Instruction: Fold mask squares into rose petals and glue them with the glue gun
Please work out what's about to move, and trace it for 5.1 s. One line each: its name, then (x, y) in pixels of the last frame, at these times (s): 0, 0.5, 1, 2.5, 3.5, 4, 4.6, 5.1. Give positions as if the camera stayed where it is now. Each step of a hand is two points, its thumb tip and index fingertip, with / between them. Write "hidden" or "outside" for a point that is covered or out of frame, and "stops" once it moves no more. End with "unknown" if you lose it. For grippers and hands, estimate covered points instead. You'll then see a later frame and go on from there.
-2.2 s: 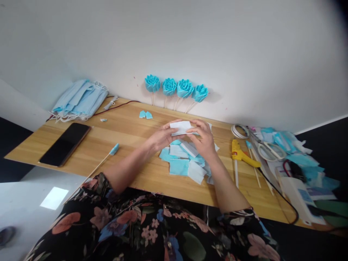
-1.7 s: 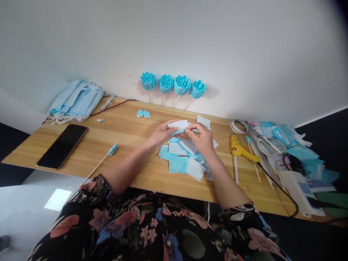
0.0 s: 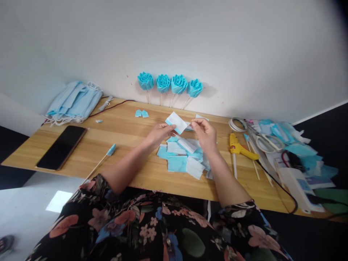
blue and white mask square: (177, 123) (177, 123) (177, 124) (180, 127) (183, 133) (182, 130) (182, 121) (177, 121)
left hand: (178, 125)/(176, 131) (179, 127)/(176, 132) (179, 127)/(177, 133) (179, 129)/(177, 132) (180, 132)/(177, 138) (179, 129)/(175, 136) (179, 124)/(179, 131) (176, 125)/(177, 130)
right hand: (192, 123)/(190, 122) (184, 131)/(177, 129) (183, 130)/(183, 131) (181, 131)/(181, 129) (183, 129)/(183, 128) (187, 126)/(185, 119) (181, 130)/(182, 129) (181, 130)/(179, 131)

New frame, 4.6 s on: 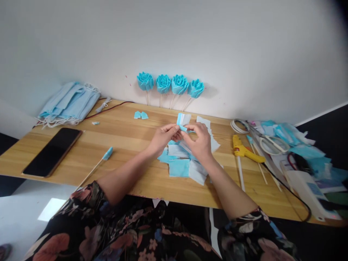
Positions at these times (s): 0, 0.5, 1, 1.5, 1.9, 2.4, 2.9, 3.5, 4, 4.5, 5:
blue and white mask square: (183, 122) (179, 122) (179, 122) (179, 124) (181, 128) (185, 127) (185, 134) (183, 136) (182, 134) (180, 135) (179, 136)
left hand: (181, 125)/(181, 133) (177, 126)/(178, 132) (179, 128)/(179, 133) (181, 129)/(178, 134) (181, 132)/(180, 135) (181, 129)/(181, 134) (185, 135)/(182, 141) (184, 131)/(179, 138) (181, 128)/(179, 134) stops
right hand: (183, 131)/(183, 130) (183, 132)/(180, 133) (184, 130)/(185, 130) (185, 130)/(186, 124) (184, 131)/(184, 121) (185, 130)/(185, 126) (186, 130)/(184, 128) (187, 133)/(182, 131) (192, 124)/(185, 125) (184, 131)/(184, 136) (182, 132)/(184, 137)

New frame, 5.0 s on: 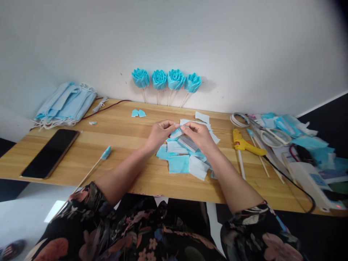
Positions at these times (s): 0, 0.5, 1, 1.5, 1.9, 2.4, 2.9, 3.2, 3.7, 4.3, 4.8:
blue and white mask square: (177, 132) (181, 128) (183, 125) (180, 121) (181, 122) (182, 123) (185, 125) (182, 125) (183, 130) (182, 127) (179, 125)
right hand: (180, 127)/(182, 133) (180, 128)/(185, 134) (185, 125)/(188, 129) (182, 127)/(183, 127) (184, 126)/(184, 128) (185, 124)/(184, 119) (184, 125)/(188, 129) (182, 126)/(187, 131) (187, 121)/(185, 123) (182, 128)/(188, 133) (199, 116)/(198, 120)

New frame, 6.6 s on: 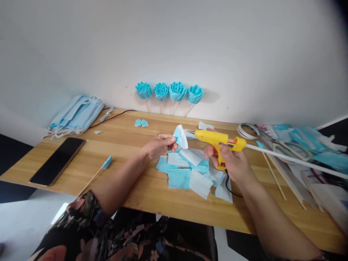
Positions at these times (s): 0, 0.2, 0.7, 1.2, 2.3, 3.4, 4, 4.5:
yellow hot glue gun: (217, 140) (213, 142) (211, 143) (211, 144) (209, 146) (213, 142) stops
left hand: (177, 138)/(175, 146) (178, 139)/(176, 147) (180, 141)/(176, 149) (179, 138)/(176, 148) (176, 134)/(174, 144) (174, 130)/(170, 141) (179, 136)/(172, 145) (179, 136)/(172, 145)
right hand: (221, 145)/(205, 143) (215, 147)/(201, 144) (210, 148)/(200, 145) (208, 148)/(198, 143) (205, 151)/(196, 145) (213, 147)/(207, 155) (208, 146)/(208, 156) (207, 146)/(209, 157)

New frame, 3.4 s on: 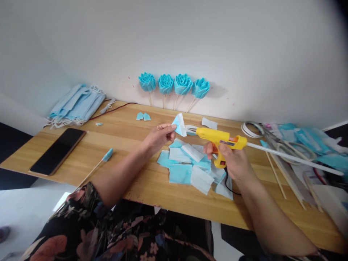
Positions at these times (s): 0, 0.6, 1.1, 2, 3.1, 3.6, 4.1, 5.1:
blue and white mask square: (179, 125) (184, 132) (184, 132) (181, 128) (182, 128) (182, 128) (179, 125) (180, 125)
yellow hot glue gun: (219, 138) (216, 138) (216, 138) (218, 138) (213, 140) (213, 140) (217, 136) (240, 138)
left hand: (178, 124)/(173, 136) (182, 130)/(175, 140) (182, 131)/(175, 140) (179, 127)/(174, 137) stops
right hand: (218, 143)/(211, 152) (213, 142)/(211, 152) (212, 142)/(212, 154) (213, 142)/(208, 151) (208, 145)/(201, 138) (207, 145)/(203, 144) (214, 140)/(205, 138) (243, 151)/(243, 129)

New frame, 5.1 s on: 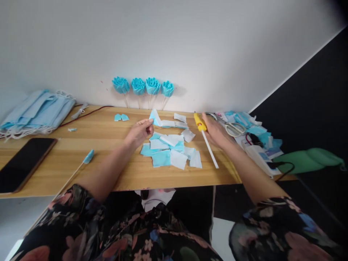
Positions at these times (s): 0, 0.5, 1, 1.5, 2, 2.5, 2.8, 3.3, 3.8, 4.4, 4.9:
blue and white mask square: (155, 117) (158, 120) (160, 121) (164, 122) (165, 122) (168, 125) (170, 127) (167, 125) (167, 126) (166, 125) (164, 127)
yellow hot glue gun: (201, 123) (210, 134) stops
left hand: (155, 118)/(150, 128) (157, 120)/(153, 130) (159, 121)/(155, 130) (162, 123)/(159, 133) (163, 125)/(161, 131) (165, 128)/(162, 134) (168, 130)/(163, 136) (167, 129)/(161, 136) (167, 130)/(163, 134) (165, 128)/(159, 134) (167, 128)/(164, 131)
right hand: (205, 133)/(202, 116) (198, 129)/(191, 121) (170, 124)/(164, 128) (166, 129)/(168, 132) (166, 128)/(166, 122) (166, 129)/(168, 116) (167, 129)/(169, 116) (167, 129)/(170, 115) (167, 129)/(169, 116) (167, 128)/(171, 115) (166, 130)/(168, 117)

